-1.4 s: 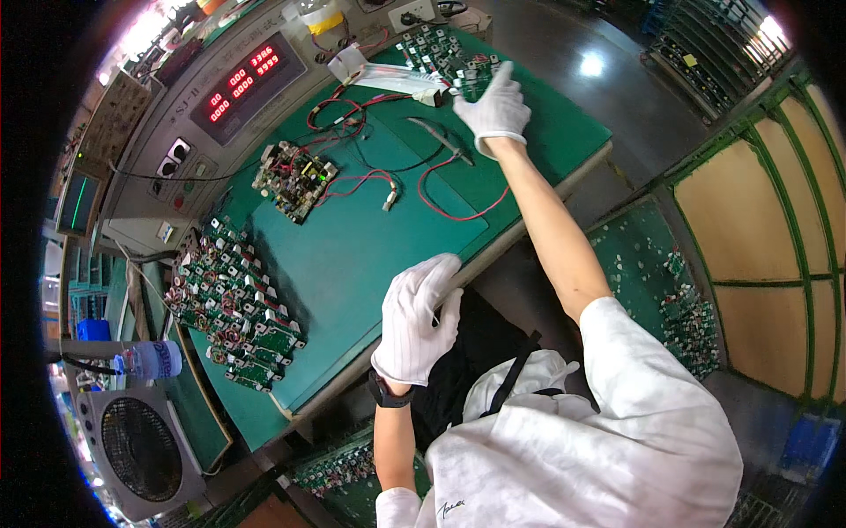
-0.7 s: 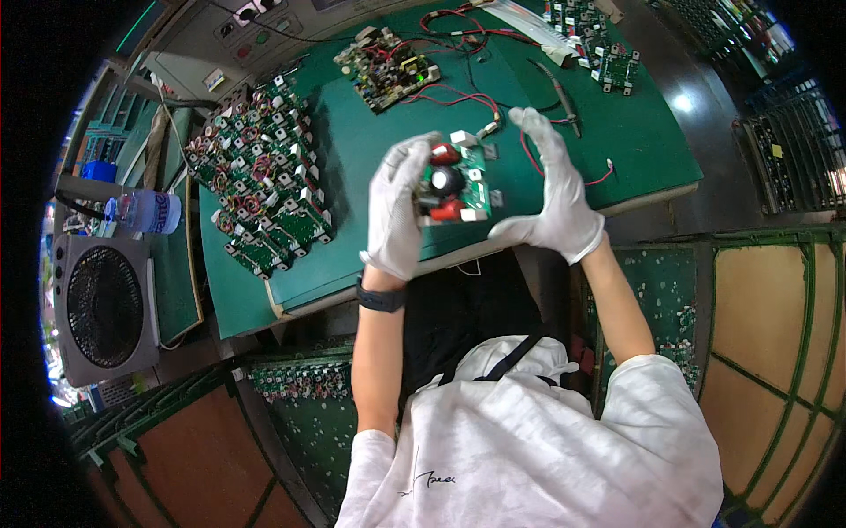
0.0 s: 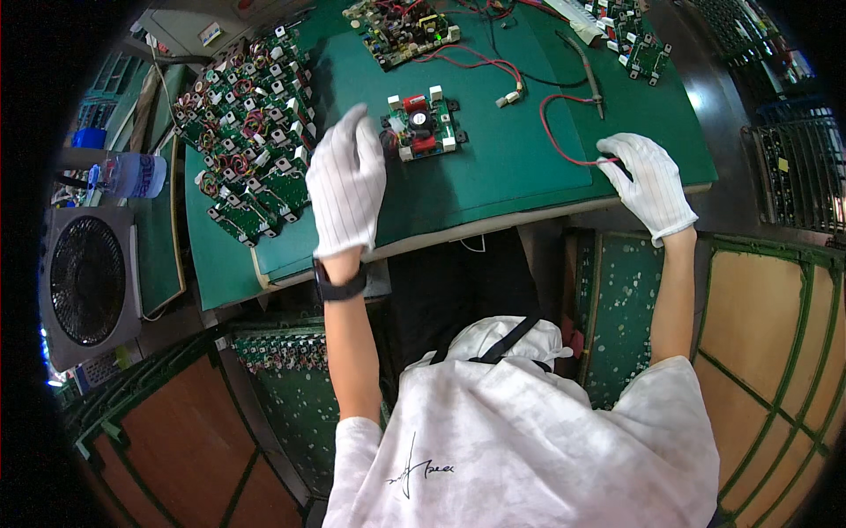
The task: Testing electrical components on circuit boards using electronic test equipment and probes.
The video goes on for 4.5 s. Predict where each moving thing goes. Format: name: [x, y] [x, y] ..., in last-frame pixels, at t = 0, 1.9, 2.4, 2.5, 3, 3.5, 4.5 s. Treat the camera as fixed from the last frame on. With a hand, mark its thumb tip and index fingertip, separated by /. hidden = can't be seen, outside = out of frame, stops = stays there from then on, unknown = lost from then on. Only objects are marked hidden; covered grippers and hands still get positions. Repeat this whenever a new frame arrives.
green circuit board with red capacitors: [420, 127] [445, 127] stops
red ground lead with clip: [550, 137] [531, 155] stops
red power cable with white connector: [509, 98] [453, 93] [450, 93] [451, 93] [439, 105] [449, 94] [449, 97]
left hand: [366, 124]/[362, 110] [431, 108]/[423, 91] [430, 108]/[422, 92] [430, 108]/[422, 91] [427, 107]/[415, 90] [424, 128]/[376, 106] [436, 116]/[404, 91]
right hand: [603, 164]/[604, 141] [468, 86]/[455, 79] [467, 88]/[453, 80] [468, 89]/[454, 82] [461, 98]/[446, 91] [467, 89]/[453, 80] [470, 89]/[453, 85]

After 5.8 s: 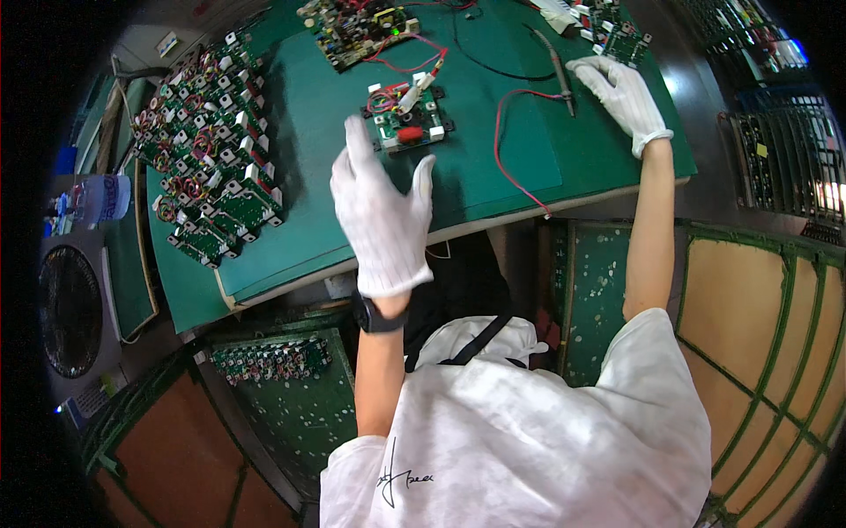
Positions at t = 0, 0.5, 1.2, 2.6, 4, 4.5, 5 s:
gray oscilloscope probe: [558, 69] [551, 72] [507, 75] [479, 78] [484, 86] [488, 99] [494, 101]
red ground lead with clip: [497, 148] [486, 142] [405, 14] [401, 26] [401, 35] [395, 48] [394, 55]
left hand: [423, 167]/[355, 121] [570, 201]/[567, 209] [351, 101]/[346, 87] [372, 118]/[359, 108] [368, 120]/[363, 114] [380, 126]/[374, 118] [384, 128]/[378, 120]
right hand: [580, 66]/[575, 64] [538, 74]/[557, 71] [513, 64]/[500, 67] [460, 82]/[454, 77] [459, 93]/[455, 94] [471, 99]/[467, 106] [476, 98]/[471, 108]

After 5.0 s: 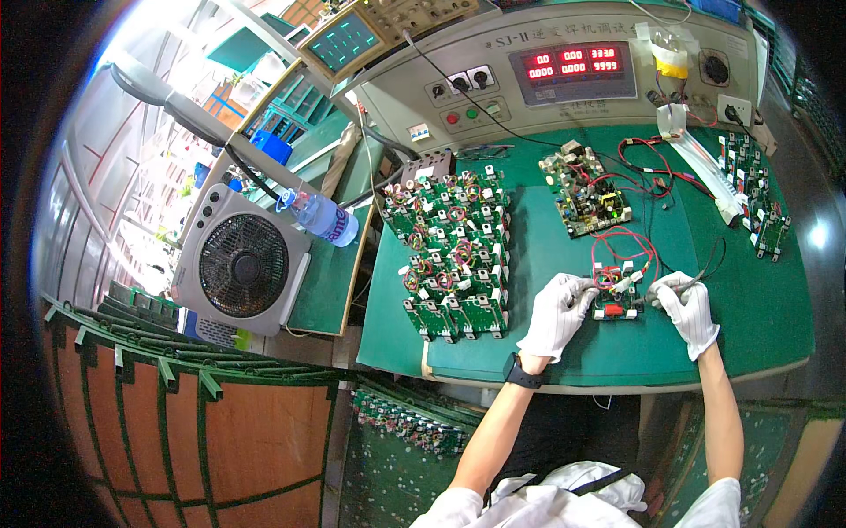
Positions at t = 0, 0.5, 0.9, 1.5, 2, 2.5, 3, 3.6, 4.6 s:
gray oscilloscope probe: [673, 290] [648, 215] [613, 226] [614, 243] [627, 214] [623, 267] [635, 292] [619, 290] [614, 281]
red ground lead with clip: [612, 235] [593, 232] [580, 245] [582, 250] [580, 242] [574, 252] [593, 244] [596, 236] [606, 236]
right hand: [661, 285]/[656, 291] [645, 208]/[639, 208] [607, 248]/[590, 237] [603, 257]/[613, 256] [614, 231]/[609, 223] [599, 290]/[603, 274] [612, 308]/[613, 295] [603, 311]/[602, 295] [599, 304]/[604, 291]

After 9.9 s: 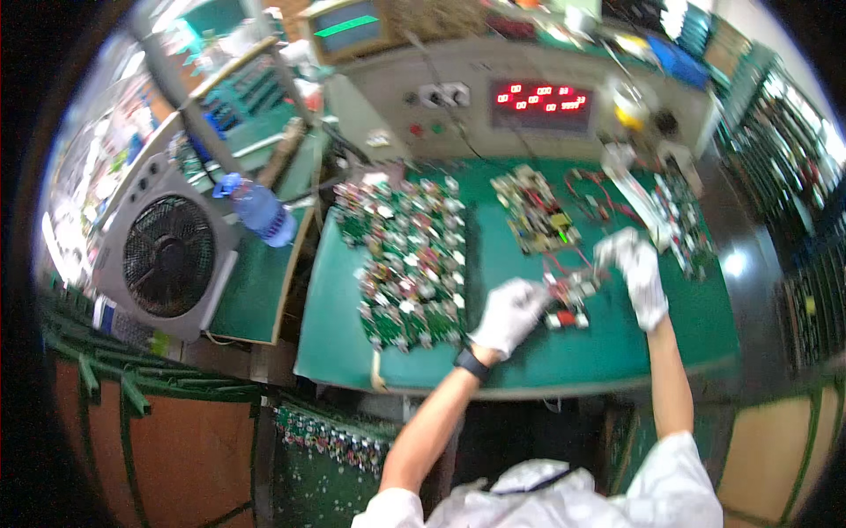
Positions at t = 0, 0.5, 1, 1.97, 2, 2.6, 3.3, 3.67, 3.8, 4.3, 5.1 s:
green circuit board with red capacitors: [568, 304] [568, 304] [566, 305] [555, 295] [555, 293] [577, 285] [566, 341] [548, 367] [523, 375] [294, 292] [356, 227]
gray oscilloscope probe: [608, 257] [637, 279] [637, 279] [637, 279] [637, 279] [637, 279] [637, 279] [637, 279] [637, 279] hidden hidden
red ground lead with clip: [551, 264] [637, 311] [637, 311] [637, 311] [637, 311] [623, 288] [610, 268] [542, 323] stops
red power cable with white connector: [587, 277] [587, 277] [569, 275] hidden hidden hidden [579, 312] stops
left hand: [546, 296]/[541, 295] [625, 373]/[620, 362] [565, 290]/[559, 276] [521, 328]/[520, 298] [524, 327]/[521, 297] [568, 319]/[547, 277] [555, 343]/[555, 318] [513, 365]/[535, 341] [489, 370]/[502, 341] [309, 284]/[291, 270] [353, 232]/[340, 223]
right hand: [622, 247]/[610, 255] [644, 254]/[654, 270] [568, 285]/[570, 276] [547, 314]/[558, 289] [550, 312]/[559, 289] [588, 290]/[580, 280] [615, 299]/[609, 281] [578, 385]/[571, 319] [541, 373]/[529, 337] [270, 282]/[284, 252] [358, 216]/[357, 199]

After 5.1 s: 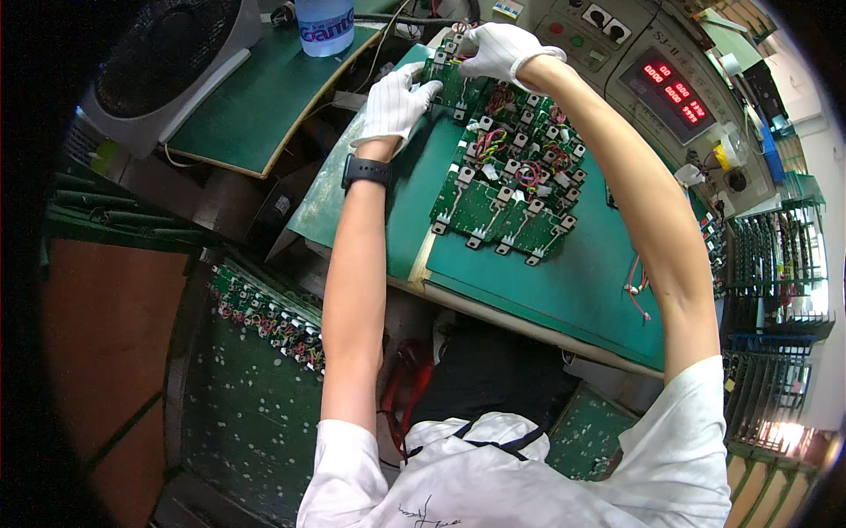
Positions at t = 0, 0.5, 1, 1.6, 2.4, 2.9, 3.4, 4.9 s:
green circuit board with red capacitors: [451, 79] [451, 87] [451, 86] [444, 84] [441, 84] [453, 91] [468, 94] [459, 86]
red ground lead with clip: [633, 294] [633, 294] [633, 294] [633, 294] [614, 291] [624, 305] stops
left hand: [441, 83]/[422, 66] [446, 88]/[423, 61] [445, 88]/[424, 65] [427, 94]/[428, 56] [414, 27]/[445, 39] [411, 38]/[433, 36] [461, 60]/[441, 50] [420, 33]/[447, 42]
right hand: [461, 69]/[462, 53] [462, 69]/[469, 58] outside [656, 281]/[648, 277] [651, 321]/[644, 317] [665, 324]/[655, 321] stops

